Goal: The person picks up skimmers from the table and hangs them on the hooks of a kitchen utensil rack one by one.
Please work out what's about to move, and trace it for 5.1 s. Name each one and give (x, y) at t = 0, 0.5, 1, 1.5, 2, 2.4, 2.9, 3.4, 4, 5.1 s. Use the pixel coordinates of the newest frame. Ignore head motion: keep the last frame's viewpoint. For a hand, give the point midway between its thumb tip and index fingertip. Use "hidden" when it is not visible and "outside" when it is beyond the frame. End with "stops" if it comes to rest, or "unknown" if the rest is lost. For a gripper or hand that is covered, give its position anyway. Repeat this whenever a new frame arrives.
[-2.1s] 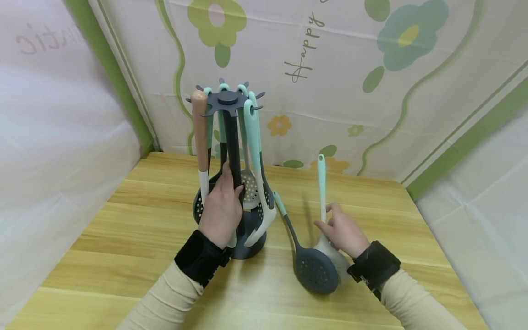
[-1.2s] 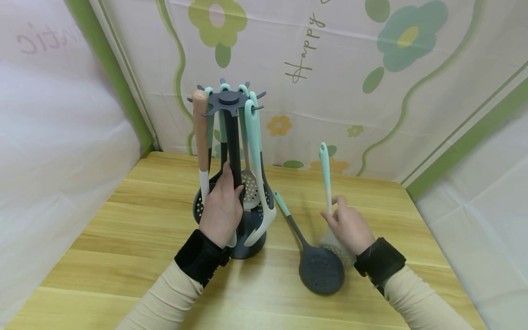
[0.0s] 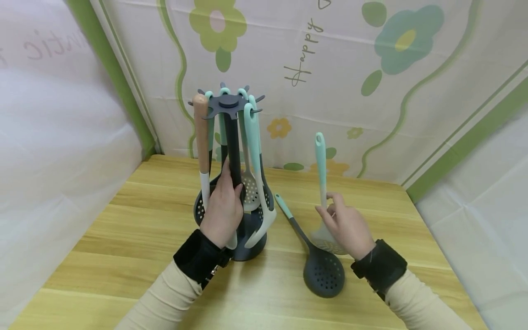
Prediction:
white skimmer with mint handle: (323, 199) (321, 197) (316, 197) (310, 197) (306, 198) (299, 199) (291, 200) (288, 200) (286, 199) (274, 196)
dark utensil rack with hanging utensils: (235, 171) (235, 172) (236, 172) (237, 172) (240, 172) (241, 172) (243, 172) stops
left hand: (232, 171) (234, 172) (235, 174) (235, 173) (238, 175) (239, 176) (242, 175) stops
right hand: (323, 205) (320, 206) (315, 208) (309, 210) (304, 210) (296, 212) (288, 211) (285, 211) (283, 209) (271, 207)

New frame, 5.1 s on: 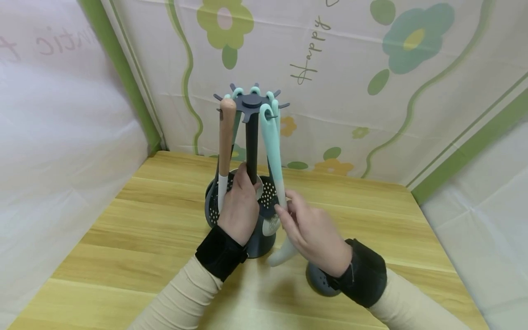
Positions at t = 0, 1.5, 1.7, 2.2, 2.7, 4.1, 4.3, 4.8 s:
white skimmer with mint handle: (280, 193) (271, 187) stops
right hand: (277, 204) (266, 201) (264, 200) (264, 202) (263, 206) (288, 209) (293, 208) (297, 210)

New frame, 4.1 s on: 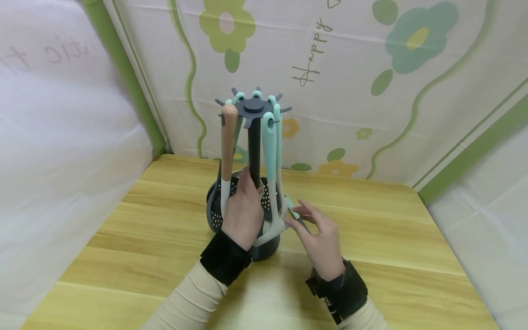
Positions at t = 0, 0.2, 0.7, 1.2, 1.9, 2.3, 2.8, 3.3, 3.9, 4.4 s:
dark gray skimmer with mint handle: (304, 226) (304, 226) (304, 226) (304, 226) (304, 226) (311, 243) stops
right hand: (292, 212) (297, 210) (301, 213) (304, 217) (311, 229) (314, 235) (314, 238) (313, 242) (313, 249) (310, 246)

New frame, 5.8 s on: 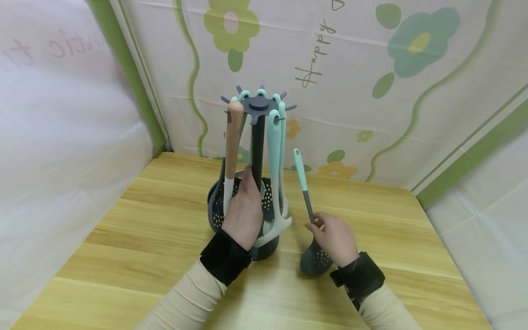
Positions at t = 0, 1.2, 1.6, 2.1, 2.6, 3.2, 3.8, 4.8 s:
dark gray skimmer with mint handle: (312, 218) (321, 203) (321, 200) (322, 197) (321, 198) (312, 198) (303, 201) (280, 201)
left hand: (254, 177) (257, 179) (257, 178) (257, 177) (258, 182) (262, 184) (269, 189) (261, 204)
right hand: (309, 224) (317, 218) (317, 218) (315, 216) (312, 219) (305, 220) (296, 223) (277, 227)

